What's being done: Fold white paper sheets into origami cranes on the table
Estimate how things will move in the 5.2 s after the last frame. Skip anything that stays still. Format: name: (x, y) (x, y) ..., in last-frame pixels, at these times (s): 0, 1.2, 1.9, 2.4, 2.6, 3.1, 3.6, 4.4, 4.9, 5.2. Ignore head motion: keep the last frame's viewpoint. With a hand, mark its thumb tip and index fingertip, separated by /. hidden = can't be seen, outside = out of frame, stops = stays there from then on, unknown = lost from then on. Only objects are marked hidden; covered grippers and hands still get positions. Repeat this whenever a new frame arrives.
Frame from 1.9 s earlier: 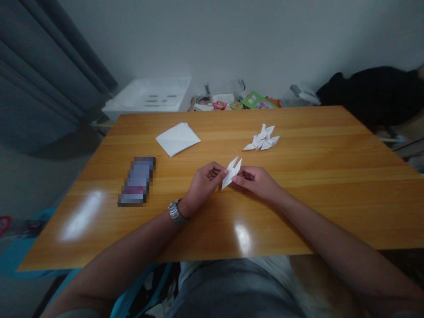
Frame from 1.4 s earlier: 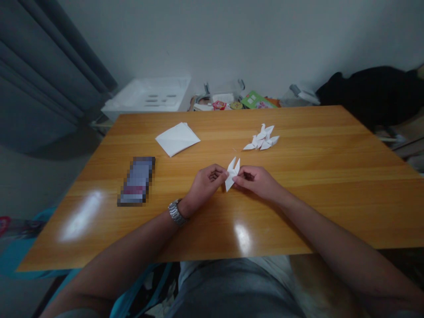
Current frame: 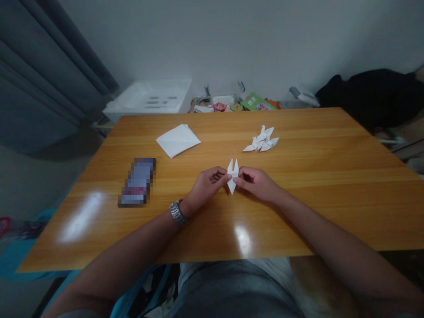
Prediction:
white origami crane: (233, 178) (237, 181) (236, 179) (235, 178) (236, 180) (236, 180) (238, 184) (238, 185) stops
right hand: (233, 180)/(241, 185) (233, 179)/(234, 182) (232, 178)/(232, 181) (230, 179)/(231, 180) (230, 178)/(231, 181) (231, 177)/(232, 182) stops

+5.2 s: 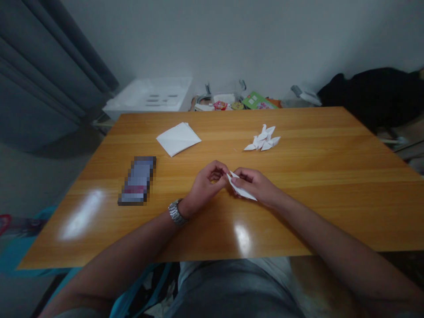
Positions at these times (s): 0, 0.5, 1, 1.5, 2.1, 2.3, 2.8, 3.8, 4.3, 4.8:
right hand: (232, 179)/(233, 184) (232, 181)/(234, 186) (232, 181)/(234, 184) (233, 177)/(233, 178) (233, 176)/(233, 175) (232, 176)/(234, 175) (233, 175)/(234, 174) (234, 173)/(235, 176) (235, 174)/(235, 178) (234, 173)/(233, 172)

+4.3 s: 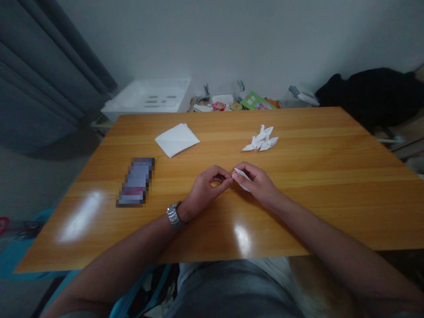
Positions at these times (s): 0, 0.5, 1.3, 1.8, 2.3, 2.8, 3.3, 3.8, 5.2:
white origami crane: (241, 180) (241, 180) (231, 176) (231, 175) (228, 171) stops
left hand: (232, 180)/(229, 180) (231, 178)/(227, 177) (222, 168)/(220, 172) (221, 167)/(219, 172) (218, 165)/(215, 170) (216, 163)/(219, 170) (224, 170)/(227, 169) (225, 171)/(223, 174) (222, 169)/(221, 172)
right hand: (233, 175)/(234, 178) (233, 173)/(231, 172) (231, 177)/(234, 170) (232, 176)/(233, 171) (232, 175)/(236, 175) (235, 170)/(238, 173) (236, 170)/(239, 175) (235, 171)/(235, 173) (240, 169)/(244, 176)

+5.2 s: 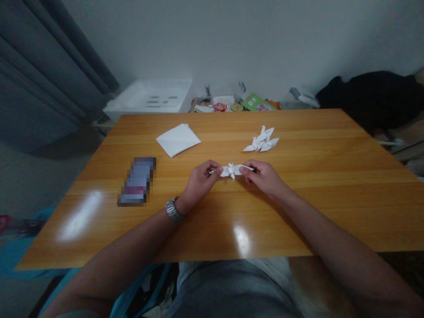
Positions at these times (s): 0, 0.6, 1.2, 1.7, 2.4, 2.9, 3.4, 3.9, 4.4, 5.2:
white origami crane: (231, 170) (231, 171) (231, 170) (231, 169) (231, 170) (230, 181) (230, 183) (235, 173) (234, 176) (246, 161)
right hand: (240, 169)/(244, 176) (240, 168)/(245, 176) (241, 167)/(246, 176) (241, 167)/(246, 175) (240, 168)/(242, 174) (238, 177)/(235, 171) (238, 178)/(237, 177) (242, 169)/(244, 169) (241, 170)/(242, 170) (254, 159)/(255, 159)

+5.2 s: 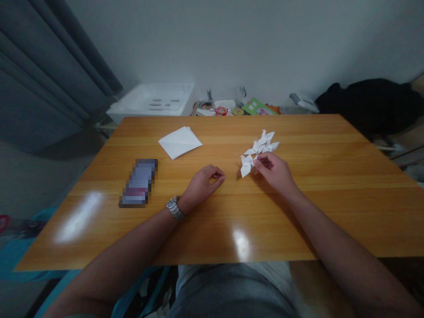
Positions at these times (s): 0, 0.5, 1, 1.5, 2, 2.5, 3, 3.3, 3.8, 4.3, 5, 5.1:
left hand: (223, 178)/(223, 178) (223, 177)/(223, 178) (223, 177)/(223, 179) (224, 177)/(223, 179) (223, 177)/(223, 179) (223, 177)/(223, 179) (223, 177)/(223, 179) (222, 177)/(222, 179) (223, 177)/(223, 179) (224, 179)/(224, 180) (203, 157)/(205, 153) (196, 153)/(198, 148)
right hand: (254, 162)/(255, 162) (255, 161)/(257, 162) (254, 160)/(256, 161) (254, 157)/(256, 158) (258, 159)/(261, 163) (251, 207)/(251, 193) (243, 180)/(250, 184) (244, 181)/(243, 187) (243, 180)/(243, 183) (239, 183)/(243, 188) stops

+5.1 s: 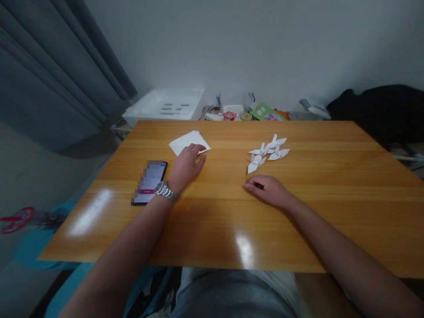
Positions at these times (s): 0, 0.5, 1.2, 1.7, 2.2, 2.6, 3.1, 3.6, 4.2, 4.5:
white perforated paper sheet: (189, 144) (190, 143) (191, 142) (190, 142) (199, 136) (225, 162) (227, 170) (233, 180) (233, 184) (237, 181)
left hand: (205, 157)/(207, 152) (195, 157)/(195, 154) (193, 153)/(192, 154) (191, 150)/(192, 152) (195, 144)/(198, 142) (221, 169)/(224, 170) (219, 182)/(223, 182) (225, 194)/(230, 192) (228, 194)/(233, 188) (232, 190)/(235, 178)
right hand: (246, 186)/(250, 192) (246, 186)/(252, 192) (246, 185)/(251, 192) (246, 185)/(251, 191) (245, 185)/(251, 192) (245, 185)/(250, 192) (246, 184)/(250, 191) (250, 178)/(254, 186) (250, 178)/(247, 175) (253, 176)/(251, 170)

